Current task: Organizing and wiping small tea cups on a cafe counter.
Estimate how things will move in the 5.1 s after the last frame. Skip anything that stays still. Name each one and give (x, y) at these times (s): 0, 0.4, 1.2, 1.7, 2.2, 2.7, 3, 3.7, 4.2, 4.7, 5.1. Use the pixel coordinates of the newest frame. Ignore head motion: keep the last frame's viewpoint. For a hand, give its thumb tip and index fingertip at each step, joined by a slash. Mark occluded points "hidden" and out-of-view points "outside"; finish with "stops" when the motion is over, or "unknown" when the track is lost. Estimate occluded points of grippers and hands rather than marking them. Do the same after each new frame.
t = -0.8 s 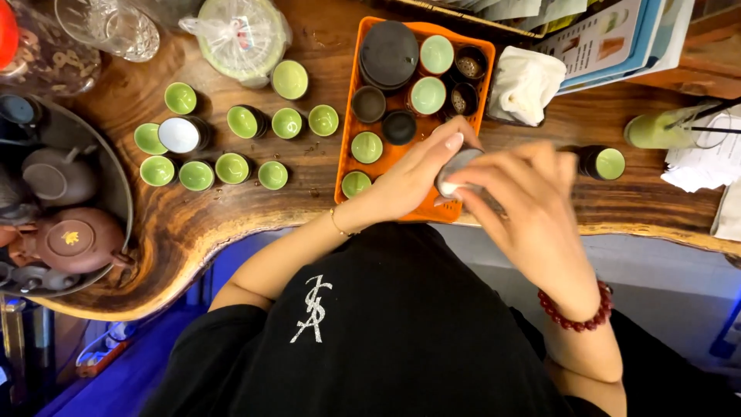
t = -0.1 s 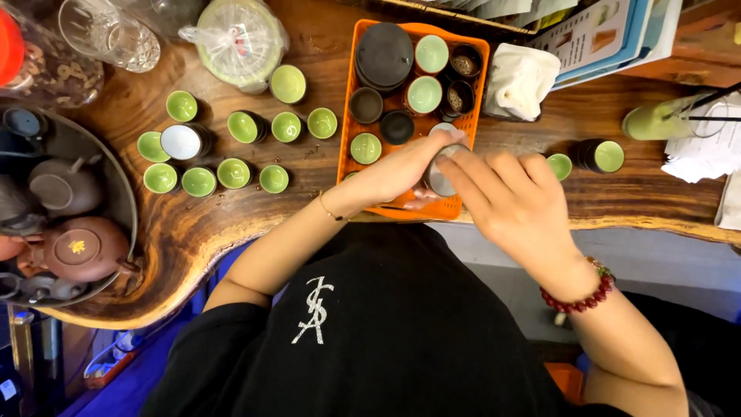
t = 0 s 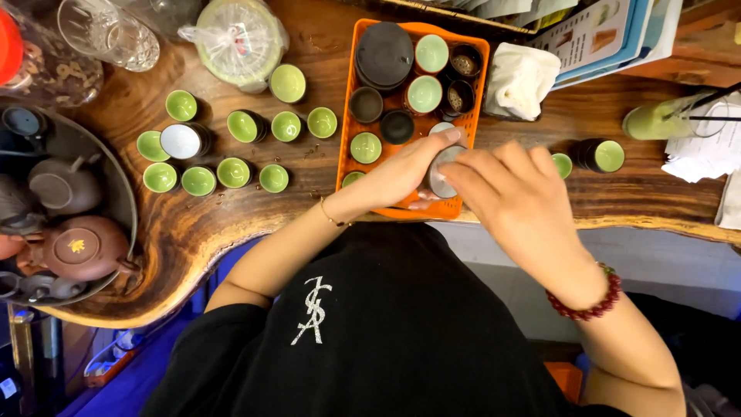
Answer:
dark tea cup with white interior: (447, 171) (449, 183) (450, 179) (444, 176) (441, 162) (451, 157) (429, 123) (450, 179) (453, 182) (467, 142) (449, 127)
crumpled white tissue wad: hidden hidden hidden hidden (485, 175) (511, 188) (522, 188) (586, 201) (607, 210) (595, 207) (565, 189)
left hand: (449, 132)/(458, 165) (450, 146)/(471, 153) (453, 145)/(470, 159) (445, 183)/(460, 147) (438, 157)/(454, 139) (436, 131)/(471, 148) (416, 171)/(425, 101) (423, 190)/(451, 168) (443, 184)/(442, 158) (446, 154)/(448, 130) (434, 154)/(414, 124)
right hand: (466, 191)/(451, 168) (458, 189)/(461, 173) (449, 201)/(452, 186) (474, 190)/(457, 163) (502, 169)/(484, 164) (532, 188)/(523, 178) (543, 190)/(539, 181) (602, 208)/(598, 200) (627, 214)/(617, 207) (612, 212)/(608, 203) (578, 183)/(571, 177)

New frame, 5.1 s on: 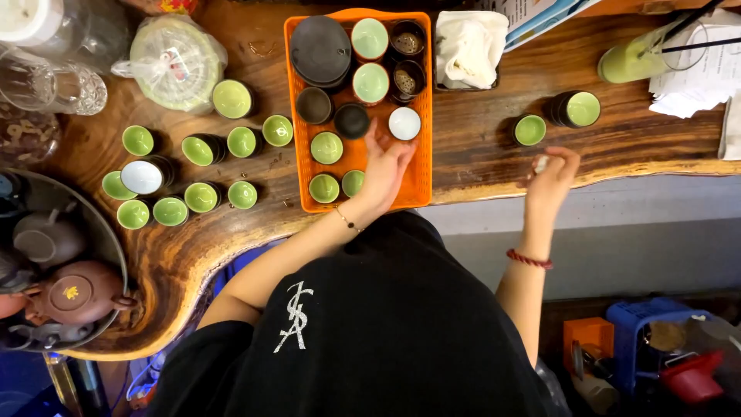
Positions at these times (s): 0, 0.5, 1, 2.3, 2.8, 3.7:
crumpled white tissue wad: (541, 164) (523, 178) (493, 200) (521, 212) hidden hidden
dark tea cup with green interior: (529, 130) (510, 143) (437, 196) (427, 228) (415, 228) (402, 209)
dark tea cup with green interior: hidden hidden hidden (401, 209) (398, 209) (388, 190)
left hand: (403, 146)/(380, 117) (403, 140)/(387, 132) (431, 164)/(466, 159) (409, 222)/(444, 188) (409, 209)/(449, 185) (414, 209)/(428, 170)
right hand: (553, 156)/(546, 151) (518, 148)/(523, 143) (462, 187)/(466, 159) (522, 211)/(532, 190) (454, 232)/(433, 210) (450, 209)/(442, 194)

